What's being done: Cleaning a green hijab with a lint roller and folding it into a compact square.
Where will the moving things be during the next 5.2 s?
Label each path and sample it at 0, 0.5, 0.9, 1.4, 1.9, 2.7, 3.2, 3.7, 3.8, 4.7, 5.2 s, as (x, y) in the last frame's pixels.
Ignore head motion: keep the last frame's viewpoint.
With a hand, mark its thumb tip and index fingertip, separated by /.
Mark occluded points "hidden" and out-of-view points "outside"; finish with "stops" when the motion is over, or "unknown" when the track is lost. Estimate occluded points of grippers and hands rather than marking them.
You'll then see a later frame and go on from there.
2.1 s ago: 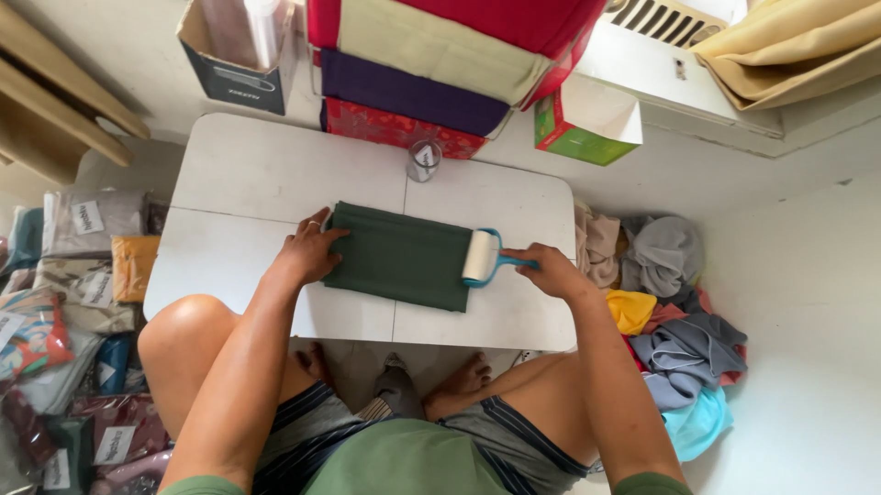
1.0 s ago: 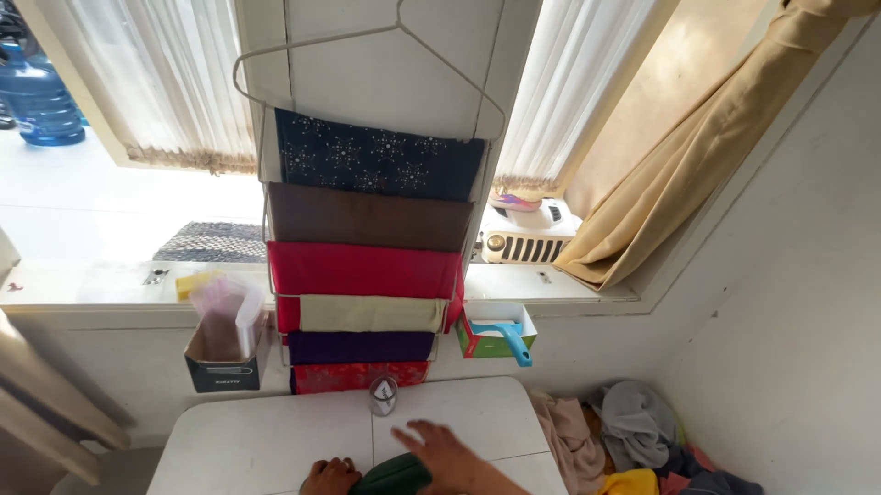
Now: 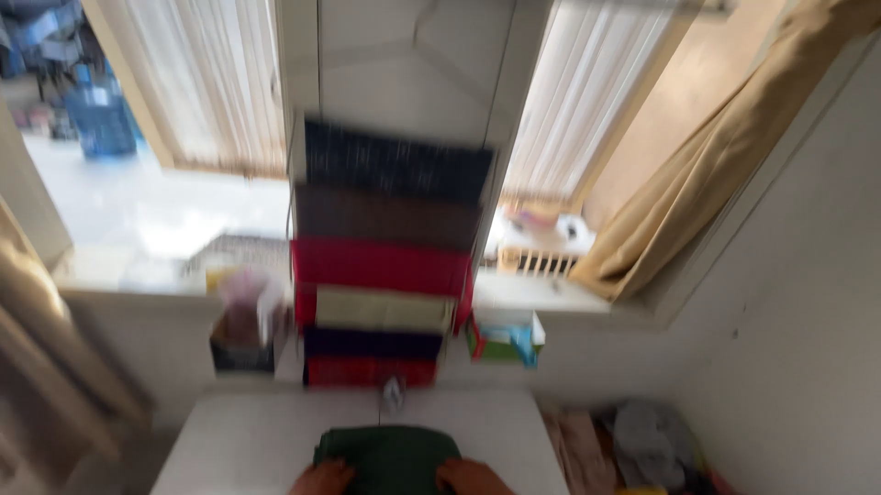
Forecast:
dark green hijab: (385, 461) outside outside stops
blue-handled lint roller: (512, 340) (512, 340) (512, 340) (513, 343) (437, 464) (358, 471) (356, 467) (375, 471) (398, 474) (441, 477) (439, 481)
left hand: (339, 480)/(345, 477) outside outside/(375, 492) outside outside outside outside outside outside outside outside
right hand: (451, 487)/(442, 481) outside/(435, 486) outside/(436, 445) (538, 357)/(542, 331) (481, 473)/(468, 463) (402, 485)/(381, 474) (393, 480)/(372, 469) (416, 490)/(397, 479) (438, 490)/(419, 479) (476, 494)/(456, 480) outside/(456, 484)

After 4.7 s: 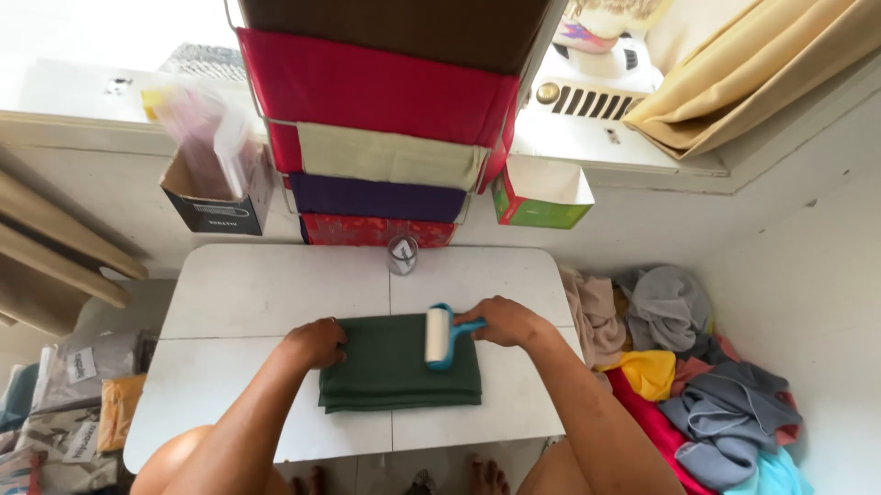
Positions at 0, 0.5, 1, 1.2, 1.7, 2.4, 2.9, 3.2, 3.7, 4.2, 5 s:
blue-handled lint roller: (446, 334) (444, 338) (472, 325) (444, 327) (459, 327) (395, 365) (416, 314) (403, 311) (374, 309) (442, 323) (363, 325)
left hand: (340, 356)/(343, 345) (335, 364)/(338, 353) (338, 360)/(353, 334) (337, 360)/(352, 334) (336, 371)/(348, 344) (344, 382)/(349, 357) (325, 355)/(328, 340) (329, 342)/(332, 323) (350, 311)/(350, 305) (321, 354)/(335, 346) (312, 324)/(313, 326)
right hand: (475, 338)/(454, 324) (478, 340)/(454, 328) (497, 322)/(474, 312) (479, 328)/(456, 315) (494, 326)/(468, 317) (432, 362)/(405, 354) (448, 308)/(424, 299) (428, 309)/(409, 300) (402, 311)/(381, 302) (460, 324)/(435, 315) (389, 320)/(369, 316)

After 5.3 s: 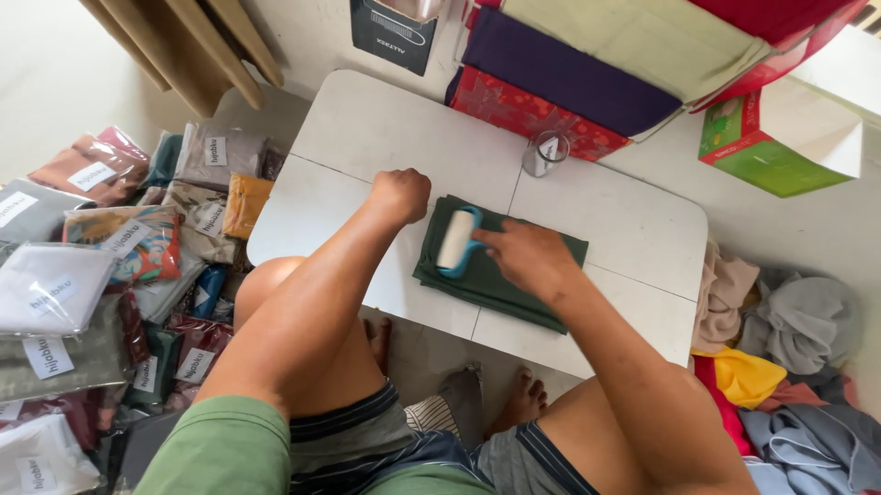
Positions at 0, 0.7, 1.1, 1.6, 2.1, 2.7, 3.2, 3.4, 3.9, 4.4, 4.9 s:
blue-handled lint roller: (463, 241) (491, 251) (591, 288) (562, 238) (546, 278) (558, 285) (436, 256) (469, 251) (782, 134) (797, 152) (797, 152)
left hand: (408, 198)/(411, 204) (435, 258)/(448, 228) (423, 262)/(449, 222) (423, 257)/(449, 219) (421, 258)/(449, 216) (407, 251)/(420, 242) (424, 205)/(443, 209) (430, 210)/(445, 216) (446, 233)/(475, 199) (450, 235)/(477, 216) (441, 232)/(460, 216)
right hand: (493, 253)/(476, 235) (529, 279)/(511, 252) (622, 307)/(606, 283) (573, 258)/(577, 245) (568, 292)/(570, 284) (593, 293)/(573, 278) (471, 270)/(450, 251) (505, 256)/(485, 239) (792, 179)/(808, 154) (725, 166)/(840, 120) (546, 265)/(543, 246)

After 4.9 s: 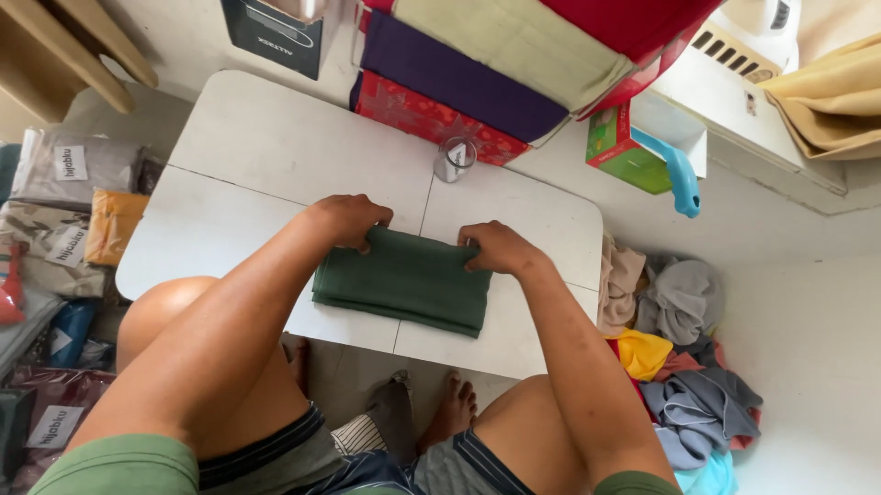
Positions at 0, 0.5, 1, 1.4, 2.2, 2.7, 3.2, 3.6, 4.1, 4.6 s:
dark green hijab: (405, 281) (426, 210) (395, 259) stops
blue-handled lint roller: (669, 162) (669, 162) (669, 162) (662, 152) (468, 239) (377, 227) (356, 227) (470, 245) (456, 284) (325, 264)
left hand: (361, 248)/(379, 230) (352, 224)/(375, 209) (357, 244)/(372, 230) (332, 264)/(352, 218) (320, 243)/(333, 237) (305, 234)/(318, 233) (322, 228)/(339, 210) (332, 247)/(350, 237) (319, 236)/(340, 230) (314, 227)/(335, 209)
right hand: (469, 271)/(464, 253) (489, 266)/(474, 248) (571, 171)/(609, 154) (670, 183)/(688, 149) (503, 246)/(492, 230) (405, 230)/(393, 214) (393, 238)/(383, 220) (506, 257)/(497, 236) (483, 293)/(476, 274) (362, 271)/(349, 253)

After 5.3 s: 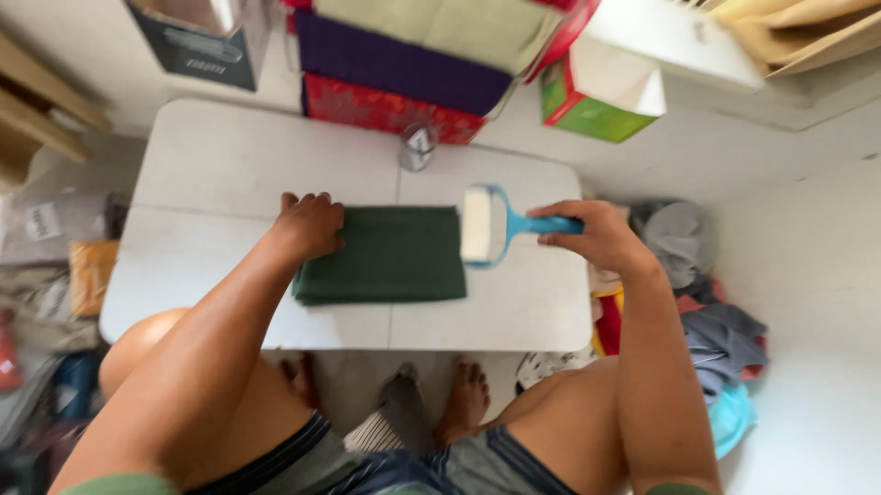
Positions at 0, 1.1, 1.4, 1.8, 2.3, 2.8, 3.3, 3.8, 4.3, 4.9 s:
dark green hijab: (384, 254) (402, 249) (391, 246) (408, 262) (428, 262) (423, 265) (427, 260) (424, 250) (422, 267) (422, 267)
blue-handled lint roller: (498, 226) (643, 109) (643, 109) (643, 109) (643, 109) (643, 109) (643, 109) (643, 109) (610, 121) (456, 284)
left hand: (338, 245)/(334, 225) (358, 245)/(356, 203) (378, 265)/(365, 237) (439, 245)/(437, 219) (412, 232)/(427, 234) (401, 267)/(384, 234) (407, 266)/(405, 230) (409, 256)/(401, 221) (367, 216)/(369, 195) (372, 298)/(392, 274)
right hand: (543, 247)/(537, 220) (457, 231)/(480, 235) (450, 241)/(463, 237) (471, 266)/(477, 257) (459, 244)/(469, 225) (416, 244)/(415, 223) (412, 256)/(417, 221) (404, 248)/(420, 214) (599, 126)/(649, 98) (475, 317)/(470, 289)

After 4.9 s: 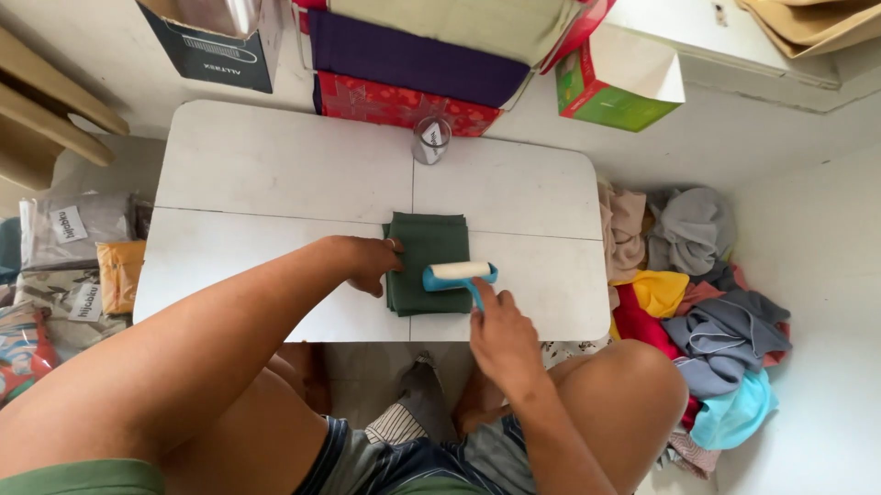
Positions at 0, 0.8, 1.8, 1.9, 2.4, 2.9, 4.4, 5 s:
blue-handled lint roller: (461, 279) (448, 217) (413, 287) (410, 269) (420, 317) (441, 230) (522, 180) (541, 165)
left hand: (376, 295)/(396, 271) (374, 290)/(363, 273) (361, 248)/(352, 227) (355, 244)/(360, 227) (359, 253)/(386, 246) (373, 263)/(386, 241) (399, 249)/(403, 220) (422, 271)/(433, 269)
right hand: (480, 312)/(475, 284) (465, 247)/(465, 221) (429, 329)/(435, 292) (424, 308)/(430, 272) (441, 352)/(441, 315) (453, 263)/(454, 238) (538, 207)/(524, 177) (553, 197)/(543, 165)

